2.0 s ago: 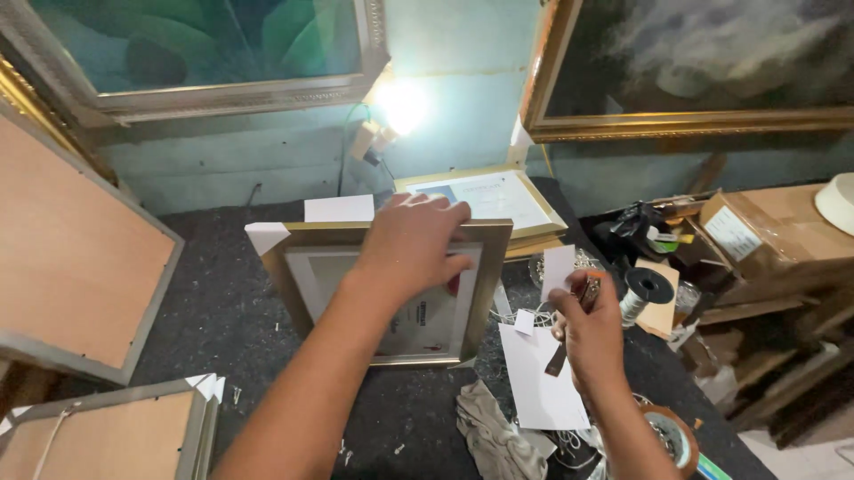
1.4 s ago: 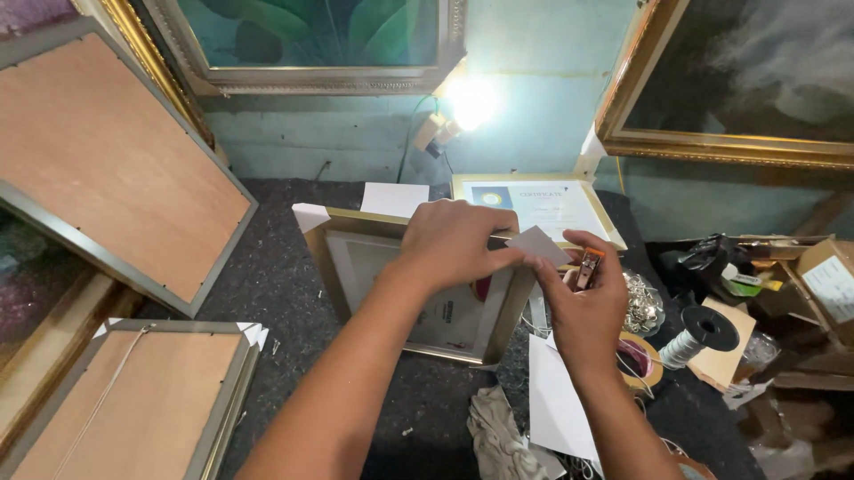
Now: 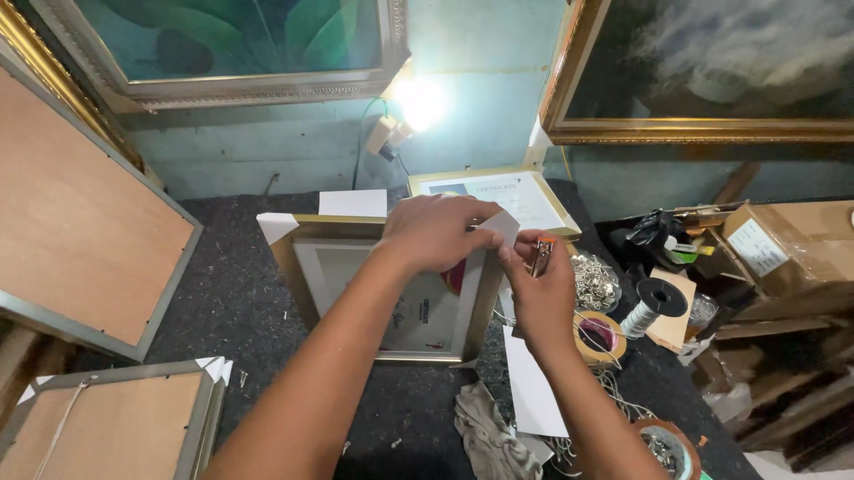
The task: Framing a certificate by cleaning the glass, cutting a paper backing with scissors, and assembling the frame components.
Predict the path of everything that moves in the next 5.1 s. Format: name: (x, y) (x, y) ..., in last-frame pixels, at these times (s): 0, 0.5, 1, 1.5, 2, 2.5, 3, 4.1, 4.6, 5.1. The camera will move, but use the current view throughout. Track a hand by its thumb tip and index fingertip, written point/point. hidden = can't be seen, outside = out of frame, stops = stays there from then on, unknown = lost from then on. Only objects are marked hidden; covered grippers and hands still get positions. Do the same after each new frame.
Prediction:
gold-framed certificate with red corners: (383, 289) (379, 320) (371, 442) outside (344, 456) (370, 360) (397, 310) (416, 291) (384, 331) (337, 440)
small white paper corner piece: (500, 228) (517, 289) (529, 476) outside outside (497, 332) (505, 268) (519, 241) (509, 311) outside
metal stapler with orange tips: (542, 260) (557, 369) (551, 429) outside (565, 443) (562, 345) (563, 306) (553, 245) (571, 342) outside
left hand: (494, 235)/(503, 216) (504, 298)/(508, 282) (511, 477)/(522, 452) outside outside (483, 338)/(475, 328) (491, 260)/(489, 252) (508, 228)/(503, 226) (501, 310)/(498, 286) outside/(466, 464)
right hand: (500, 249)/(521, 233) (555, 287)/(540, 320) (543, 470)/(526, 397) outside/(521, 477) (551, 419)/(542, 448) (517, 332)/(516, 298) (517, 257)/(522, 264) (513, 251)/(514, 247) (547, 283)/(554, 312) outside/(460, 435)

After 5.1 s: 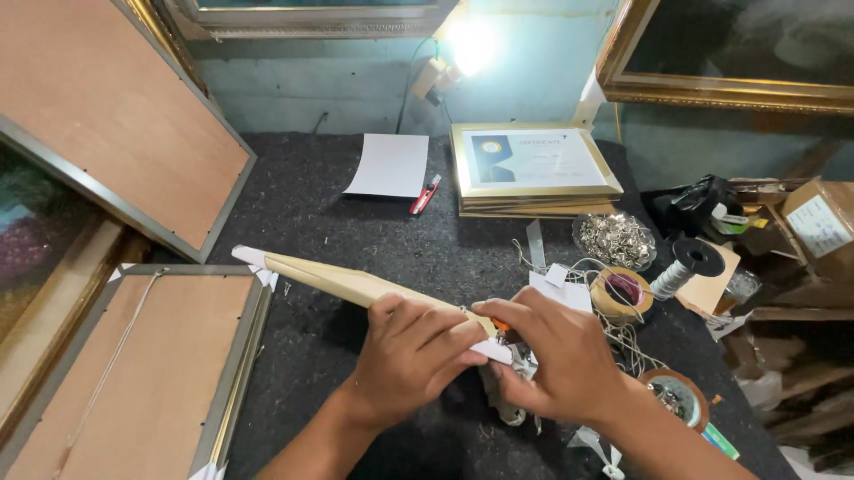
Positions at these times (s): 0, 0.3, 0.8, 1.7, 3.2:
gold-framed certificate with red corners: (374, 296) (367, 319) (361, 330) (339, 258) (395, 314)
small white paper corner piece: (492, 351) (480, 386) (479, 397) (446, 246) hidden
metal stapler with orange tips: (510, 336) (492, 367) (521, 379) (564, 361) (552, 356)
grey cloth glove: (506, 400) (506, 400) (506, 400) (506, 400) (321, 249)
left hand: (484, 356)/(482, 333) (470, 392)/(468, 368) (471, 404)/(463, 380) (373, 272)/(390, 243) (291, 281)/(335, 277)
right hand: (491, 361)/(480, 308) (470, 397)/(464, 342) (473, 405)/(472, 363) (525, 348)/(537, 318) (305, 268)/(306, 250)

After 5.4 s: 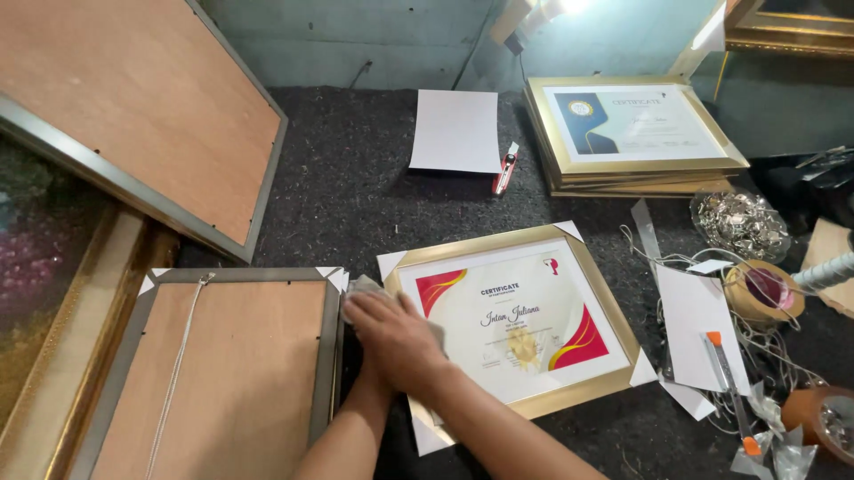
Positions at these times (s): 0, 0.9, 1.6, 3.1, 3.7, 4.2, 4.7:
grey cloth glove: (366, 296) (443, 256) (531, 336) (581, 245) (591, 237) (512, 335) (479, 394)
left hand: (393, 295)/(360, 301) (376, 291)/(429, 287) (397, 295)/(437, 292) (393, 292)/(444, 294) (390, 288)/(442, 291) (383, 289)/(450, 292) (411, 300)/(439, 298)
right hand: (384, 316)/(374, 292) (443, 272)/(439, 259) (511, 368)/(514, 342) (556, 229)/(550, 215) (551, 236)/(560, 216) (478, 373)/(479, 330) (436, 440)/(440, 385)

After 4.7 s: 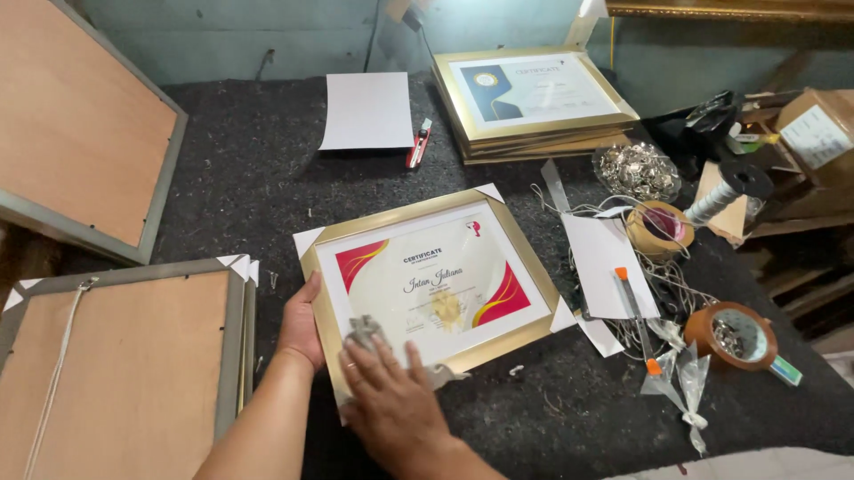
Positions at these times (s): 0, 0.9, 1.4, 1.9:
gold-framed certificate with red corners: (430, 285) (434, 330) (362, 371) (205, 472)
grey cloth glove: (384, 353) (652, 336) (683, 351) hidden
left hand: (320, 276)/(354, 273) (309, 347)/(345, 327) outside/(225, 421) outside
right hand: (348, 409)/(348, 352) (642, 320)/(634, 299) (572, 311)/(560, 287) (395, 301)/(379, 279)

